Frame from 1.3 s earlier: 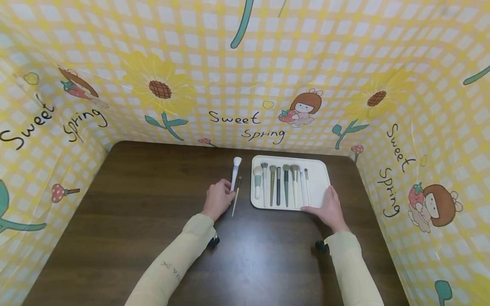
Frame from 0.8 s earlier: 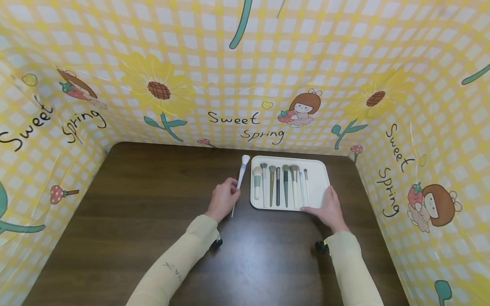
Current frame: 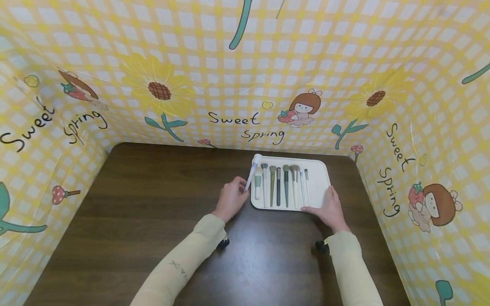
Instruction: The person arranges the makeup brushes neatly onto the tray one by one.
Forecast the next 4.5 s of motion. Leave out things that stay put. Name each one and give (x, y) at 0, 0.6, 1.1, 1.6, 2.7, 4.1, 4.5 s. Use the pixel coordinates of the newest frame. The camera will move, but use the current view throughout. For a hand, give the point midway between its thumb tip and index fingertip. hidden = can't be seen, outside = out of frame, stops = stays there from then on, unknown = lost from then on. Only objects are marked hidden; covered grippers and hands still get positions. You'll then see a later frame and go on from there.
lavender makeup brush with white bristles: (252, 173) (264, 172) (271, 174) (275, 175) (281, 179) (285, 179) (287, 181)
left hand: (239, 187) (250, 187) (256, 190) (259, 189) stops

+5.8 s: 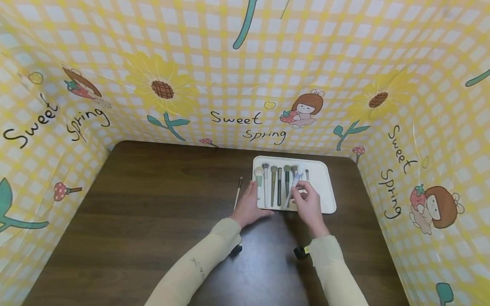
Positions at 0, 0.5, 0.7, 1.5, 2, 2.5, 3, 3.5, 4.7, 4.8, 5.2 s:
lavender makeup brush with white bristles: (296, 182) (296, 183) (297, 183) (304, 183) (310, 183) (319, 182) (320, 184) (320, 184) stops
right hand: (284, 186) (285, 187) (285, 187) (293, 187) (301, 185) (309, 184) stops

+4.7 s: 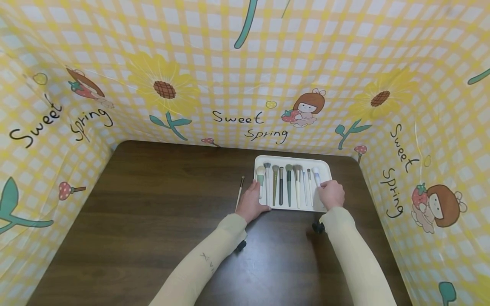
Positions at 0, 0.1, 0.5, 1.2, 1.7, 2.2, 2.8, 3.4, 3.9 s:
right hand: (312, 186) (311, 186) (311, 185) (311, 185) (311, 184) (313, 181) (314, 189) (312, 197) unknown

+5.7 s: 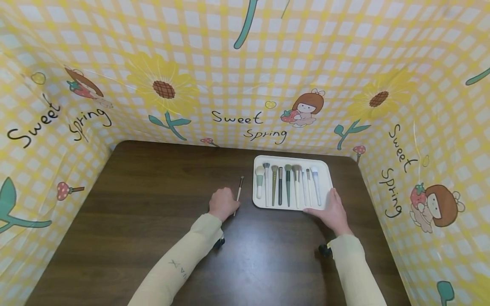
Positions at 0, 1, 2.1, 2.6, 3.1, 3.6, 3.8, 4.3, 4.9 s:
thin cream makeup brush with dark tip: (238, 196) (238, 194) (245, 186) (251, 185) (254, 186) (260, 186) (263, 186) (272, 187) (280, 190)
left hand: (227, 204) (229, 203) (235, 195) (241, 196) (244, 199) (249, 200) (251, 200) (259, 202) (263, 204)

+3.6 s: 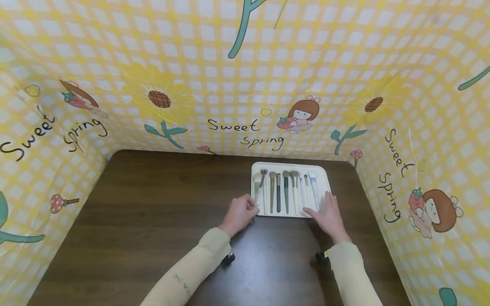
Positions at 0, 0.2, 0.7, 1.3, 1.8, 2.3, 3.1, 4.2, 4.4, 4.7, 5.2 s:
thin cream makeup brush with dark tip: (258, 193) (261, 193) (270, 194) (279, 197) (281, 197) (283, 197) (291, 196) (305, 197) (310, 196) (319, 194) (326, 193)
left hand: (247, 207) (249, 208) (257, 209) (262, 211) (264, 211) (266, 209) (259, 200) (254, 200) stops
right hand: (307, 198) (303, 194) (285, 193) (273, 198) (271, 198) (274, 195) (283, 195) (296, 196) (302, 195) (310, 193) (317, 191)

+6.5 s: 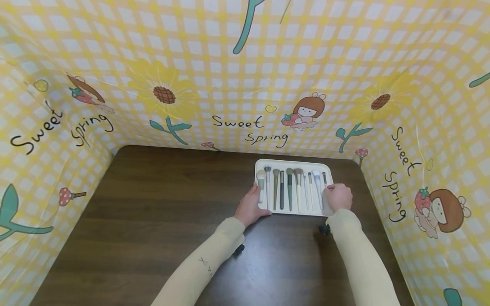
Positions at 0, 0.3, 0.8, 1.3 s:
right hand: (319, 187) (322, 187) (311, 197) unknown

